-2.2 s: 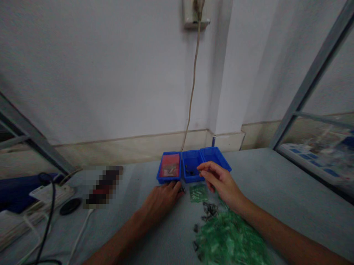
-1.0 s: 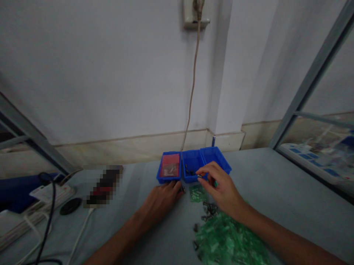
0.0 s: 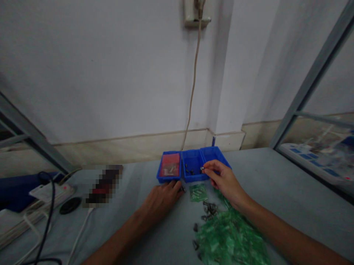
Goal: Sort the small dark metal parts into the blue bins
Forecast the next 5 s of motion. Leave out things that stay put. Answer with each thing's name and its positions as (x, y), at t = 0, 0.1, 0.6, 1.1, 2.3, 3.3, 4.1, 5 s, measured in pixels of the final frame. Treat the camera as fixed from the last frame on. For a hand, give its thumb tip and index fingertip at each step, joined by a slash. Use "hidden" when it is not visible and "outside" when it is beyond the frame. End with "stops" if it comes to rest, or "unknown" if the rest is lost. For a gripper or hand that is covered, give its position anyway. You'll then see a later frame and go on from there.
small dark metal part: (196, 227) (196, 227) hidden hidden hidden (201, 185) (199, 173) (199, 173)
right hand: (204, 168)/(205, 168) (204, 169)/(203, 168) (193, 239)/(191, 224) (191, 224)/(194, 225) (193, 217)/(195, 214) (198, 175)/(199, 185) (201, 176)/(198, 172) (202, 170)/(197, 173)

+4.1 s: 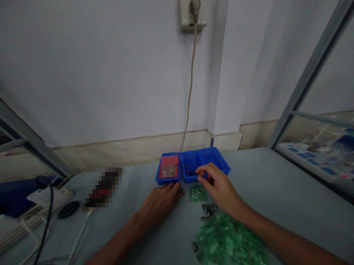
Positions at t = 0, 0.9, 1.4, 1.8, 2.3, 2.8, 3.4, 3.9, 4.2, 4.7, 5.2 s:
right hand: (200, 177)/(197, 173) (200, 171)/(196, 174) (202, 169)/(197, 170) (198, 177)/(196, 173) (199, 181)/(197, 177) (201, 172)/(196, 172) (204, 168)/(198, 169) (203, 169)/(198, 168) (201, 171)/(200, 167) (202, 176)/(200, 170) (201, 177)/(200, 175)

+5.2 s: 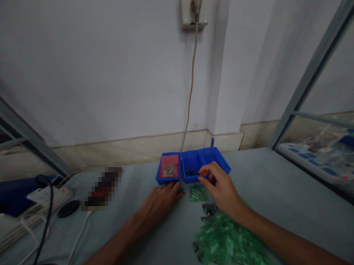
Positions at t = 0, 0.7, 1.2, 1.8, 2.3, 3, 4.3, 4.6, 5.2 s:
right hand: (202, 177)/(200, 175) (206, 166)/(201, 168) (205, 166)/(202, 167) (196, 183)/(198, 179) (201, 173)/(200, 170) (205, 173)/(201, 169) (194, 212)/(192, 213) (195, 217)/(189, 212) (194, 210)/(194, 211)

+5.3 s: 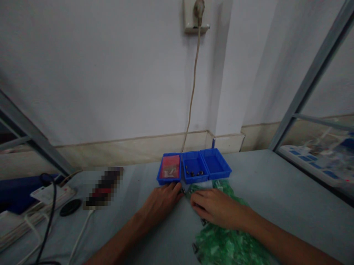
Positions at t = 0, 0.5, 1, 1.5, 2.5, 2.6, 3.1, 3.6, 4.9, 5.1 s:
right hand: (196, 208)/(196, 209) (195, 210)/(197, 209) (194, 212)/(197, 209) (195, 192)/(195, 193) (202, 177)/(197, 179) (203, 177)/(197, 178) (202, 176)/(197, 179) (200, 180)/(196, 179) (204, 176)/(197, 176) (205, 175)/(198, 176)

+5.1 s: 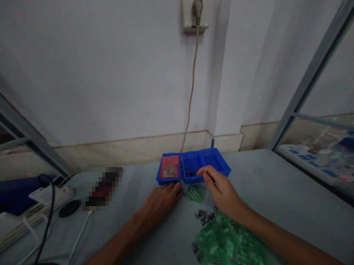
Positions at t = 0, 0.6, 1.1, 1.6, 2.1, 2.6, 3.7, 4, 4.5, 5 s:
right hand: (205, 175)/(198, 176) (203, 176)/(197, 174) (198, 180)/(199, 176) (201, 179)/(198, 176) (203, 170)/(197, 171) (204, 170)/(198, 168) (199, 179)/(197, 173) (202, 171)/(198, 172) (201, 173)/(197, 172) (198, 177)/(195, 177)

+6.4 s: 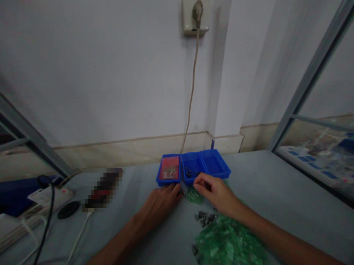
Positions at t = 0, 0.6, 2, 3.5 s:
right hand: (195, 185)/(195, 188) (196, 225)/(200, 216) (205, 168)/(213, 183) (204, 168)/(210, 180)

